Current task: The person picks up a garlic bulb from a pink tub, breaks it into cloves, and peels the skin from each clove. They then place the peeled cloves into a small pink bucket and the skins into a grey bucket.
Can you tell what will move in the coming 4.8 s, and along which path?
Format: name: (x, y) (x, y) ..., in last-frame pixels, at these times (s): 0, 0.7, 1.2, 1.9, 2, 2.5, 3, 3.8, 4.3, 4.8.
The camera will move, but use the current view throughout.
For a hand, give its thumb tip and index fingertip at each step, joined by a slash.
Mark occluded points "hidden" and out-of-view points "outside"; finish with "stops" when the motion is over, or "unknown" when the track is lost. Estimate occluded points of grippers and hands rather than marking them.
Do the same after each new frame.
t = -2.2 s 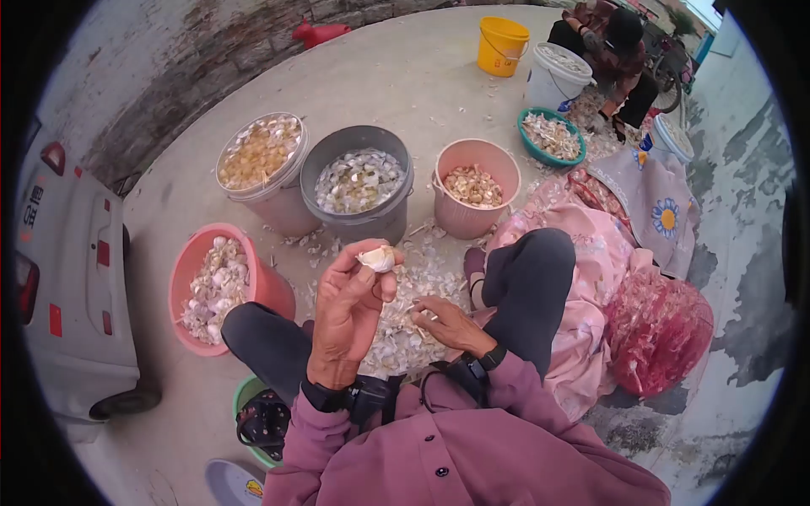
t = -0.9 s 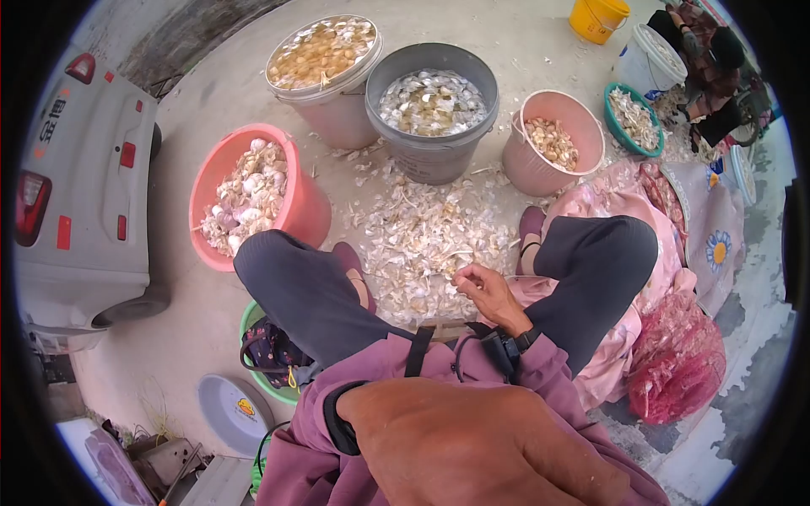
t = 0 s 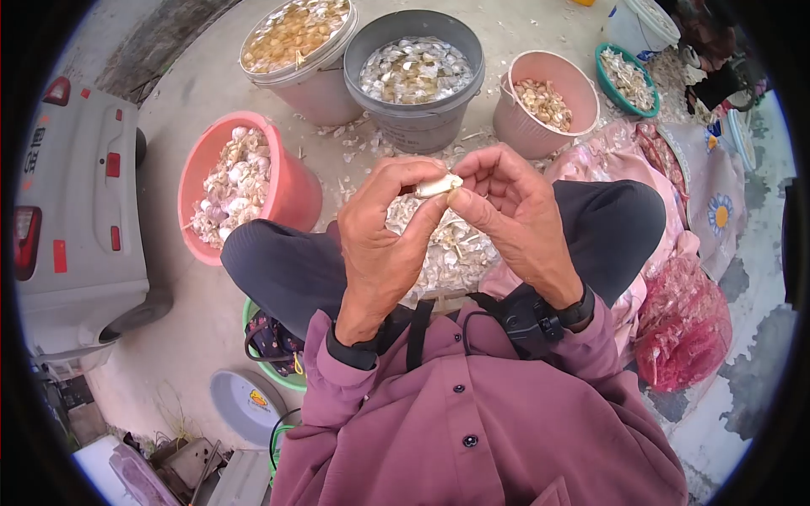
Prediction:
single garlic clove: (438, 186) (443, 191) (400, 178) (434, 207) (431, 200) (445, 222) (451, 216) (467, 230) stops
left hand: (443, 195)/(437, 173) (452, 202)/(437, 181) (380, 178)/(391, 169) (420, 204)/(417, 200) (411, 195)/(415, 193) (430, 201)/(430, 206) (463, 232)/(447, 209) (476, 251)/(461, 230) (464, 239)/(460, 213) (470, 244)/(461, 218)
right hand: (460, 195)/(460, 170) (476, 187)/(470, 182) (434, 252)/(429, 247) (449, 226)/(452, 216) (443, 239)/(447, 230) (454, 225)/(451, 203) (470, 225)/(466, 207) (477, 225)/(475, 221) (479, 227)/(475, 214) (481, 230)/(472, 211)

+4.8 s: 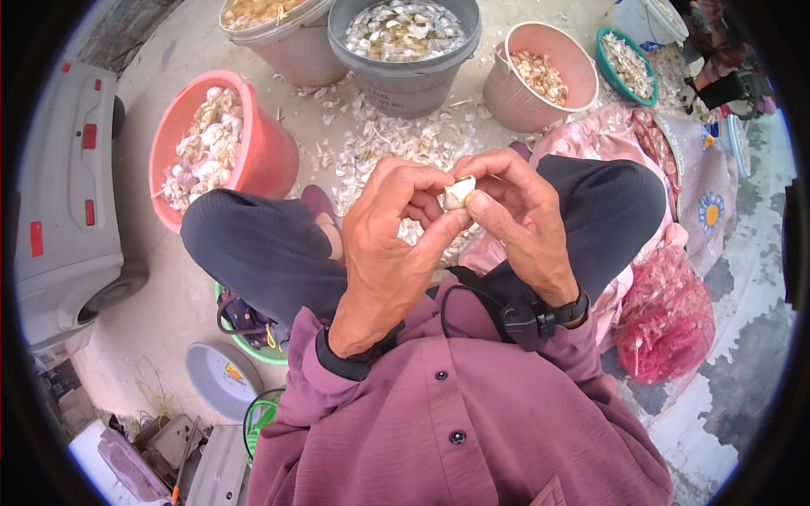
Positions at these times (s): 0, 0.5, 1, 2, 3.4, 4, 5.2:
single garlic clove: (458, 192) (461, 184) outside hidden hidden hidden hidden
garlic bulb: hidden hidden hidden (175, 92) (389, 104) (390, 115) (398, 117)
left hand: (457, 215)/(449, 184) (442, 196)/(427, 192) (139, 157)/(137, 149) (187, 97)/(176, 87) (414, 117)/(407, 82) (418, 127)/(407, 88) (435, 136)/(412, 88)
right hand: (471, 200)/(462, 176) (471, 178)/(458, 172) outside (412, 77)/(403, 63) (411, 92)/(411, 127) (398, 82)/(411, 115) (401, 90)/(432, 116)

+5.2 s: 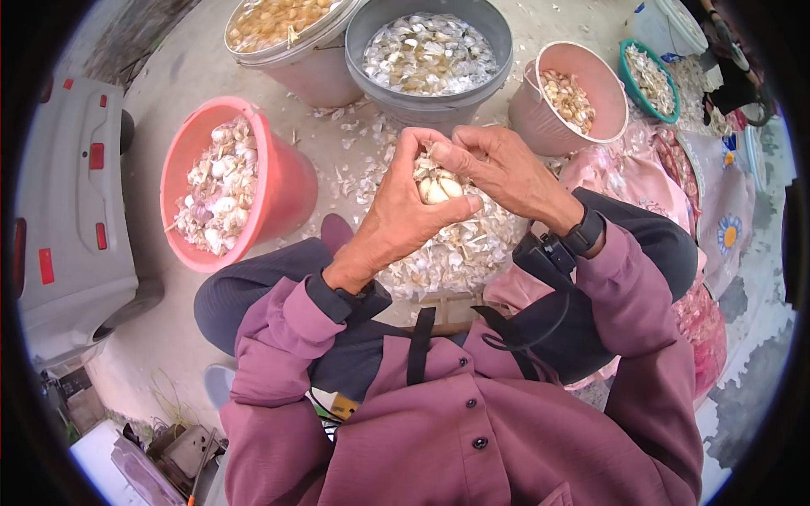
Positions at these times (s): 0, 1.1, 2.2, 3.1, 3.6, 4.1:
garlic bulb: (437, 181) (425, 164) (415, 153) (428, 167) (418, 163) (438, 176)
handful of garlic cloves: hidden hidden (462, 152) (479, 186) (489, 158) (477, 177)
left hand: (478, 206)/(452, 146) (453, 182)/(446, 141) (436, 164)/(425, 134) (459, 180)/(446, 142) (442, 181)/(436, 149) (451, 190)/(443, 157)
right hand: (441, 152)/(472, 175) (448, 159)/(458, 179) (475, 142)/(452, 154) (459, 151)/(458, 187) (470, 146)/(466, 154) (465, 179)/(451, 158)

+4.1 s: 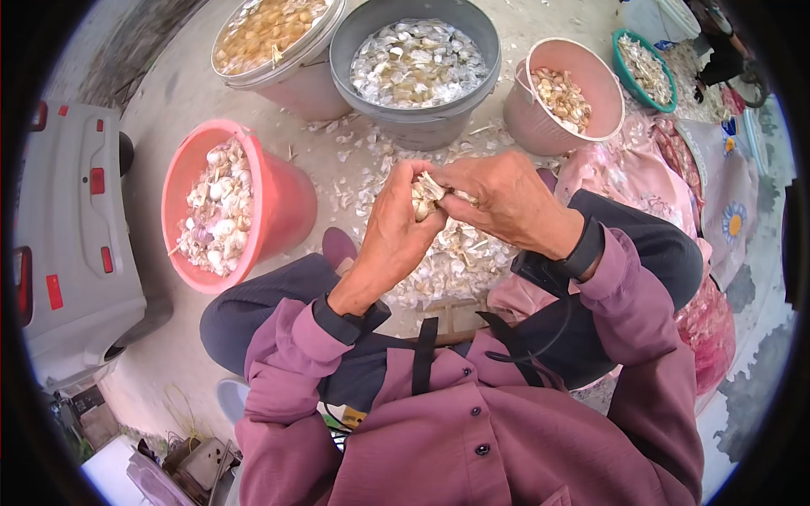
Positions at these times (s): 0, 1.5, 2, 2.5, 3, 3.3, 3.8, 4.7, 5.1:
garlic bulb: (427, 195) (408, 198) (399, 198) (374, 192) (373, 191) (364, 191) (399, 195) (396, 191) (415, 195)
handful of garlic cloves: (464, 195) (448, 189) (454, 197) (458, 189) (451, 140) hidden hidden hidden hidden
left hand: (441, 207)/(431, 174) (430, 206)/(418, 181) (434, 209)/(415, 181) (406, 195)/(386, 175) (399, 191)/(382, 169) (390, 192)/(364, 175) (431, 198)/(404, 178) (428, 201)/(408, 166) (442, 205)/(420, 170)
right hand: (452, 198)/(437, 176) (415, 196)/(440, 208) (434, 165)/(432, 202) (455, 152)/(423, 181) (457, 100)/(425, 115) (435, 63)/(428, 77) (407, 177)/(422, 186) (440, 161)/(456, 196) (434, 186)/(439, 189)

